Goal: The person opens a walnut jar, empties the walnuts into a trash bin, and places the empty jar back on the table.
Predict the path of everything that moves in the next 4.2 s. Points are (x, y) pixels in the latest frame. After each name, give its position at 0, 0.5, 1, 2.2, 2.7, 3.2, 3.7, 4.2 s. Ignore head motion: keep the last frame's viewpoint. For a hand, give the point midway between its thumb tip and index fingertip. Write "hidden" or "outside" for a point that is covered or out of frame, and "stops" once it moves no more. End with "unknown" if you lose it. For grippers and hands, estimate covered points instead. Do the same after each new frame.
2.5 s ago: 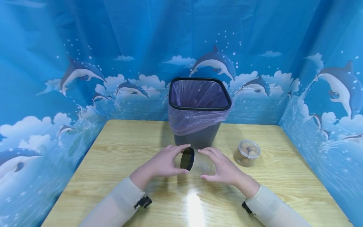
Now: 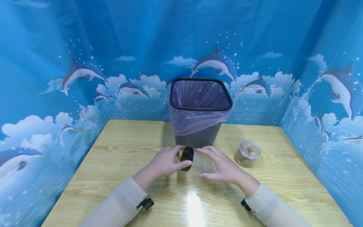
clear jar with black lid: (197, 161) (198, 161) (197, 162) (198, 162) (198, 162) (197, 163) (194, 162) (186, 159)
left hand: (187, 154) (188, 155) (190, 157) (190, 158) (189, 158) (188, 159) (186, 158) (179, 156)

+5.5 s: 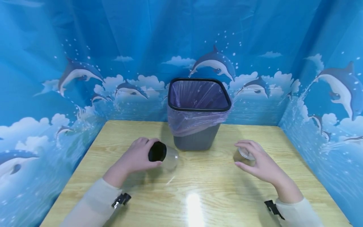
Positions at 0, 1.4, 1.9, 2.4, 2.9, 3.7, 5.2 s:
clear jar with black lid: (163, 155) (156, 155) (155, 155) stops
left hand: (160, 152) (157, 148) (156, 148) (157, 147) (162, 147) (169, 152) (184, 159)
right hand: (235, 155) (255, 148) (258, 147) (259, 149) (258, 150) (254, 152) (250, 153)

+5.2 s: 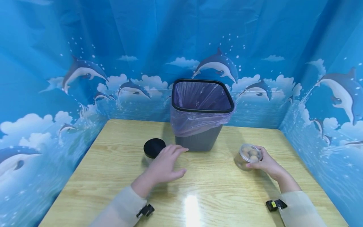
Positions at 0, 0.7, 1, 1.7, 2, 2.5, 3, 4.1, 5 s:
clear-lidded jar of walnuts: (248, 157) (246, 159) (245, 159) (242, 159) (241, 159) (239, 158) (236, 159) (227, 159) (222, 158)
left hand: (187, 159) (194, 159) (197, 159) (204, 156) (209, 156) (216, 155) (221, 155) (224, 158) (220, 157)
right hand: (251, 155) (249, 156) (247, 156) (244, 156) (242, 156) (239, 158) (236, 159) (226, 160) (223, 157)

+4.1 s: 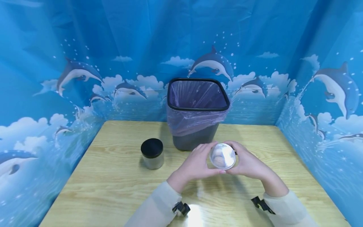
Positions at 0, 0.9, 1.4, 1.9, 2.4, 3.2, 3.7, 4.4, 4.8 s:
left hand: (221, 156) (216, 156) (215, 154) (214, 153) (215, 152) (219, 154) (218, 155) (216, 152) (215, 151)

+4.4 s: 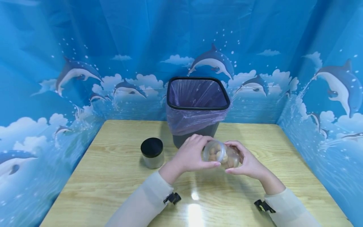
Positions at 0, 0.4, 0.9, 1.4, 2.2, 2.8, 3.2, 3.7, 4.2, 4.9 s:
left hand: (216, 152) (215, 151) (216, 152) (216, 156) (213, 153) (214, 160) (214, 158) (213, 155) (212, 154) (215, 160)

